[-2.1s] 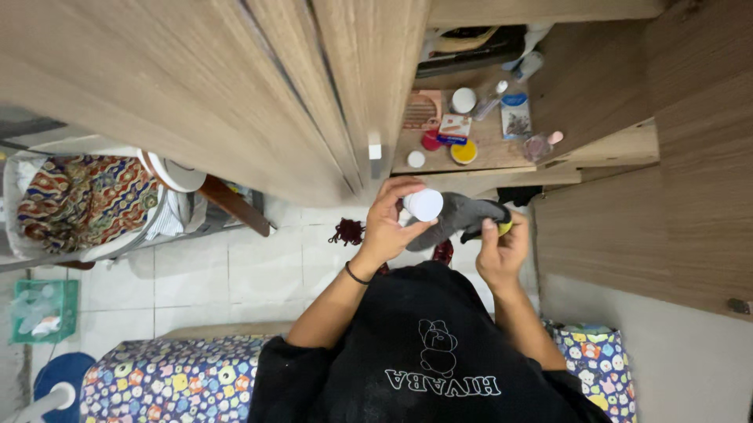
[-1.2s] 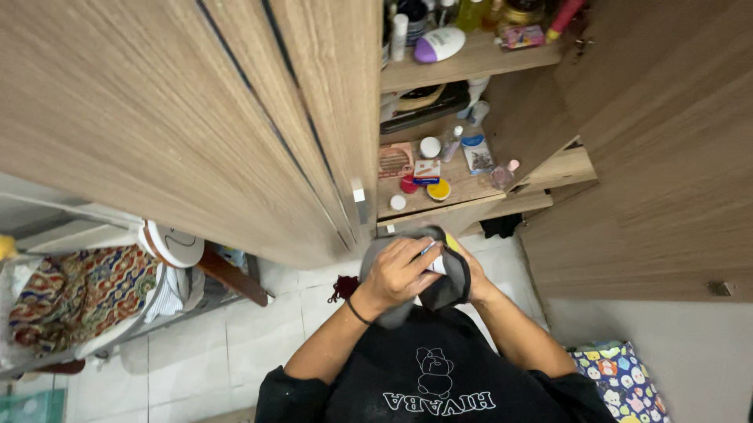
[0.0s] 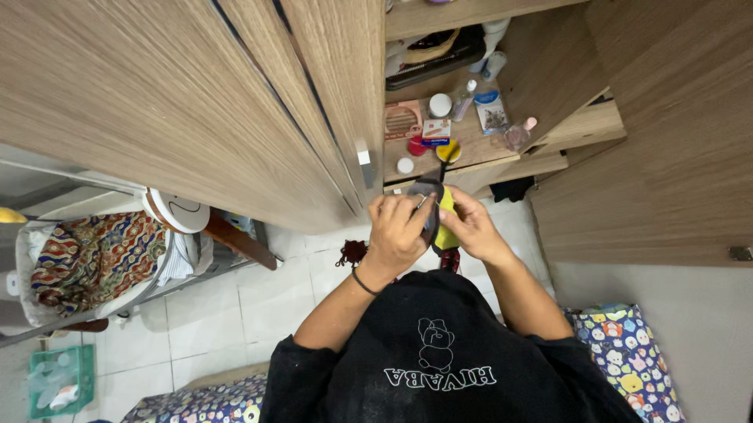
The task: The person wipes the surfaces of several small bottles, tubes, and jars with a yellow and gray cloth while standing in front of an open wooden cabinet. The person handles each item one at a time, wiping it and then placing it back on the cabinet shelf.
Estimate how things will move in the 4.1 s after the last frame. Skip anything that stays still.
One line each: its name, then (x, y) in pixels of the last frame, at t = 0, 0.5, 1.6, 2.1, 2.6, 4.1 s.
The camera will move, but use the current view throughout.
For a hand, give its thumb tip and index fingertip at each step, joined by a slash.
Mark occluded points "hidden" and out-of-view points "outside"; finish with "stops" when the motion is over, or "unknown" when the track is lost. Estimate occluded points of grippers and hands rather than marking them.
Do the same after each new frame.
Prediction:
yellow and gray cloth: (440, 216) (439, 221) (440, 223) (444, 221) (433, 197) (437, 212)
small white jar with blue-striped label: (422, 207) hidden (419, 218) (428, 219) (442, 216) (416, 227)
left hand: (430, 224)/(432, 196) (430, 239)/(434, 210) (414, 232)/(415, 197) (421, 238)/(419, 200) (434, 243)/(424, 214) (410, 233)/(414, 206)
right hand: (439, 214)/(430, 188) (445, 200)/(434, 202) (440, 213)/(431, 199) (451, 217)/(440, 198) (458, 228)/(460, 202) (426, 240)/(432, 207)

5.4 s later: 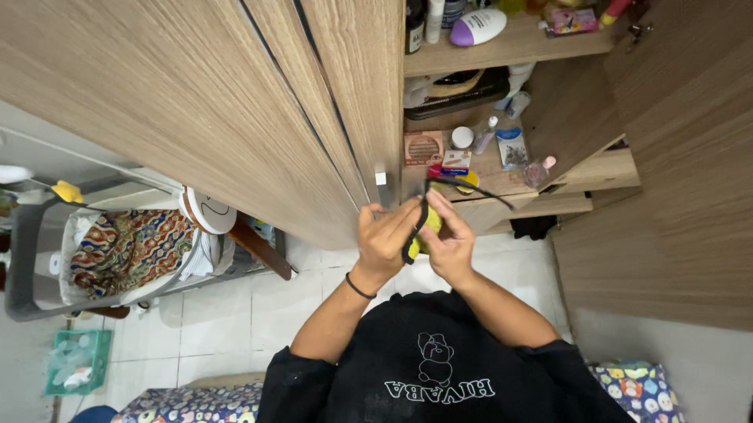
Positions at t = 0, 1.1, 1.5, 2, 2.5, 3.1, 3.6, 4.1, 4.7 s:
yellow and gray cloth: (426, 221) (497, 234) (513, 232) (461, 215) (456, 226) (471, 217) (496, 231) (472, 225) (457, 215)
small white jar with blue-striped label: hidden (502, 203) (509, 211) (453, 196) (452, 203) (475, 210) (496, 216) (470, 206) (449, 188)
left hand: (420, 227)/(421, 206) (506, 213)/(500, 191) (509, 219)/(506, 196) (452, 219)/(450, 197) (450, 223)/(446, 201) (466, 216)/(467, 190) (497, 227)/(493, 202) (469, 219)/(469, 199) (440, 213)/(449, 181)
right hand: (424, 228)/(432, 199) (509, 205)/(491, 188) (523, 199)/(496, 191) (472, 197)/(467, 184) (475, 193)/(453, 182) (465, 212)/(472, 184) (512, 193)/(488, 189) (492, 194)/(471, 185) (446, 212)/(462, 175)

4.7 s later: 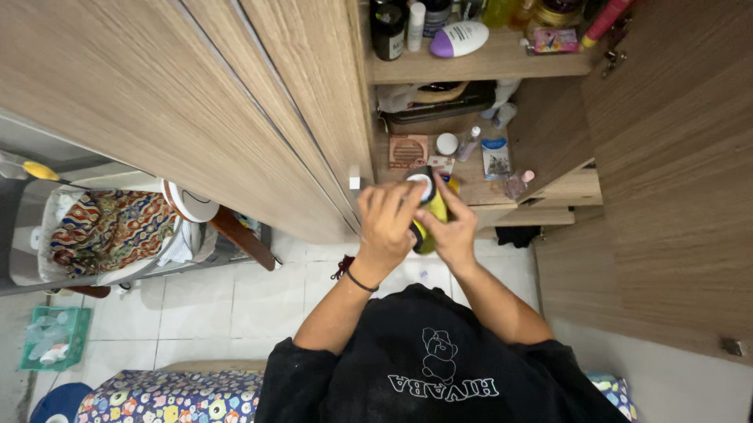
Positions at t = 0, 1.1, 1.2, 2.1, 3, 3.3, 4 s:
small white jar with blue-striped label: (420, 189) (439, 192) (445, 196) (429, 202) (429, 204) (428, 210) (418, 201)
left hand: (411, 212)/(419, 182) (433, 212)/(435, 193) (439, 214)/(438, 197) (430, 231)/(423, 177) (419, 223)/(429, 192) (427, 229)/(423, 191) (416, 220)/(412, 189)
right hand: (420, 211)/(437, 175) (431, 207)/(441, 175) (437, 206)/(443, 175) (440, 213)/(449, 188) (432, 215)/(435, 197) (459, 185)/(448, 194) (435, 229)/(443, 193)

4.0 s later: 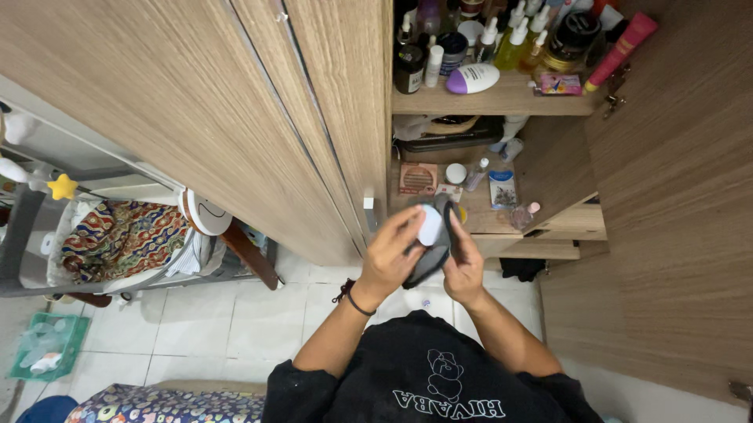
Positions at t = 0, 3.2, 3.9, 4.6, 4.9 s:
yellow and gray cloth: (435, 244) (513, 308) (521, 276) (549, 294) (545, 296)
light blue jar with white lid: (455, 174) (455, 174) (455, 174) (449, 165) (441, 162)
left hand: (425, 243)/(423, 213) outside (428, 236)/(427, 221) (447, 177)/(440, 161) (448, 177)/(431, 163)
right hand: (442, 254)/(451, 220) (546, 292)/(538, 287) (556, 298)/(556, 283) (582, 310)/(582, 302) (579, 308)/(580, 300)

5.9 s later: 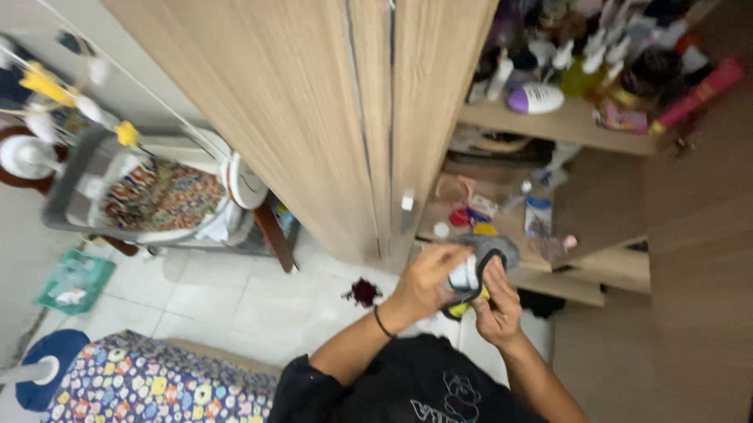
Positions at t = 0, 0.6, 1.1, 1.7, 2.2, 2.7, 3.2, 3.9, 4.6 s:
yellow and gray cloth: (482, 273) (496, 275) (494, 278) (451, 270) (455, 257) (452, 262) (454, 272) (452, 265) (436, 237)
light blue jar with white lid: (464, 273) (503, 273) (474, 276) (443, 250) (430, 249) (431, 255) (428, 261) (415, 266) (416, 250)
left hand: (470, 290)/(471, 252) (479, 295)/(468, 254) (480, 298)/(466, 249) (442, 271)/(422, 246) (430, 267)/(430, 235) (441, 270)/(427, 234) (444, 268)/(437, 239) (440, 267)/(430, 242) (424, 257)/(422, 236)
right hand: (478, 294)/(486, 265) (505, 281)/(511, 250) (505, 276)/(493, 237) (468, 256)/(456, 228) (440, 281)/(452, 255) (461, 263)/(461, 225) (460, 254)/(451, 225) (456, 242)/(448, 228) (449, 224)/(440, 221)

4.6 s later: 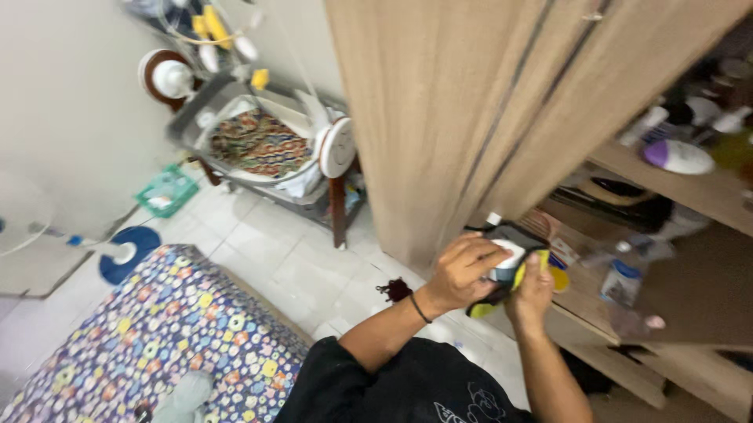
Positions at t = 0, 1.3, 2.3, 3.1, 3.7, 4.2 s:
yellow and gray cloth: (508, 266) (493, 259) (495, 257) (498, 277) (487, 292) (507, 283)
light blue jar with white lid: (505, 260) (488, 237) (469, 240) (486, 256) (482, 277) (477, 264)
left hand: (498, 275)/(507, 253) (480, 258)/(486, 232) (462, 240)/(461, 222) (488, 277)/(484, 235) (485, 294)/(495, 262) (482, 285)/(477, 245)
right hand: (529, 259)/(519, 252) (501, 244)/(502, 223) (498, 290)/(494, 257) (498, 271)/(511, 239) (502, 281)/(504, 256) (517, 288)/(529, 277)

